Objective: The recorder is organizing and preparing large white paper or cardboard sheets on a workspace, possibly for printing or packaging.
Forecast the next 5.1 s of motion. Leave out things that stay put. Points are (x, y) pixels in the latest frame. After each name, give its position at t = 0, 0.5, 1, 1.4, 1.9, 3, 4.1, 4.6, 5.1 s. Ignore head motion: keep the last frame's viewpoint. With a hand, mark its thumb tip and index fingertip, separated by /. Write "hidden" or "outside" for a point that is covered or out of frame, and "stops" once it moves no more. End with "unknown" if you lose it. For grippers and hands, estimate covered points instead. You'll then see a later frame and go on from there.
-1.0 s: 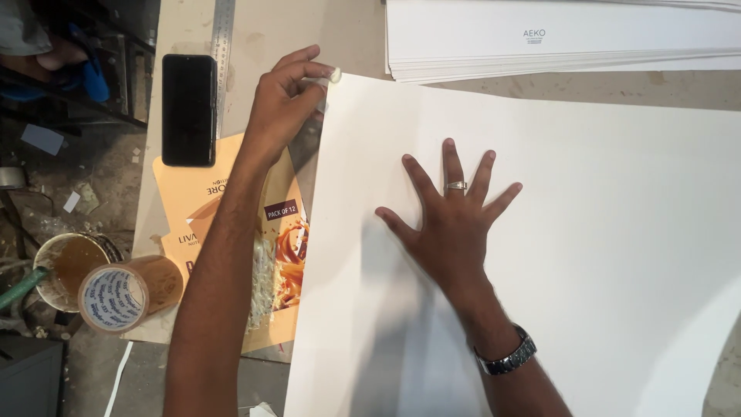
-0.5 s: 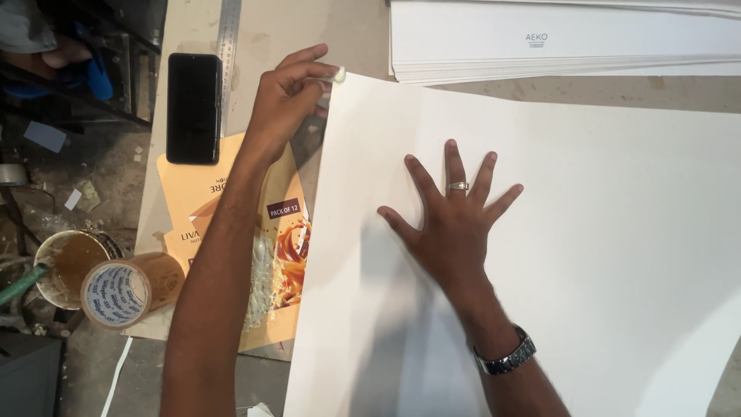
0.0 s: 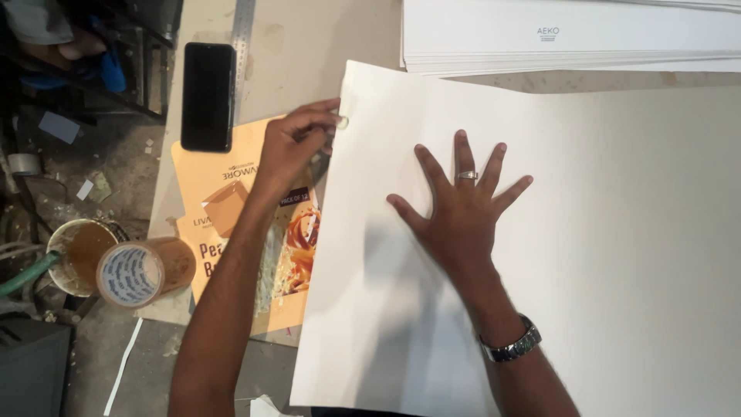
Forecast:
left hand: (325, 132)/(339, 122) (310, 252)/(324, 245) (294, 409)/(299, 407) (287, 395)/(302, 384) (282, 399)/(296, 392) (328, 105)/(347, 84) (307, 286)/(309, 270) outside (258, 416)/(282, 413)
right hand: (390, 202)/(421, 151) (396, 204)/(426, 157) (406, 214)/(436, 171) (405, 215)/(436, 171) (401, 221)/(434, 174) (393, 211)/(422, 164) (400, 211)/(429, 166) (407, 222)/(440, 178) (417, 220)/(447, 181)

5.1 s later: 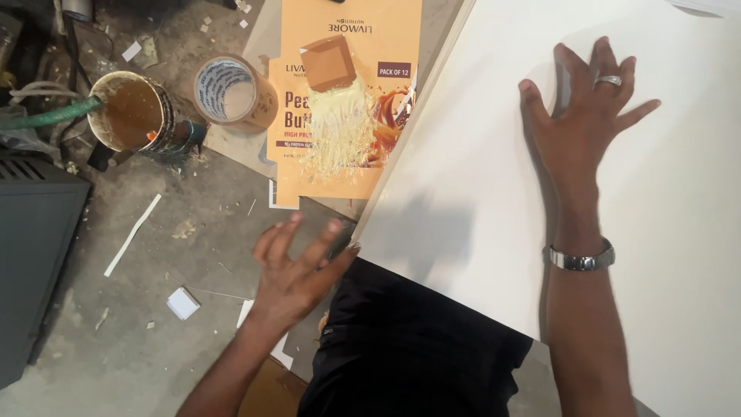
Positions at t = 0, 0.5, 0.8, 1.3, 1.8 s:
left hand: (321, 253)/(348, 251) (322, 257)/(356, 253) (327, 251)/(358, 250) (409, 91)/(440, 64) outside
right hand: (521, 88)/(561, 54) (524, 86)/(562, 49) (524, 84)/(564, 47) (508, 79)/(558, 37) (499, 79)/(546, 36)

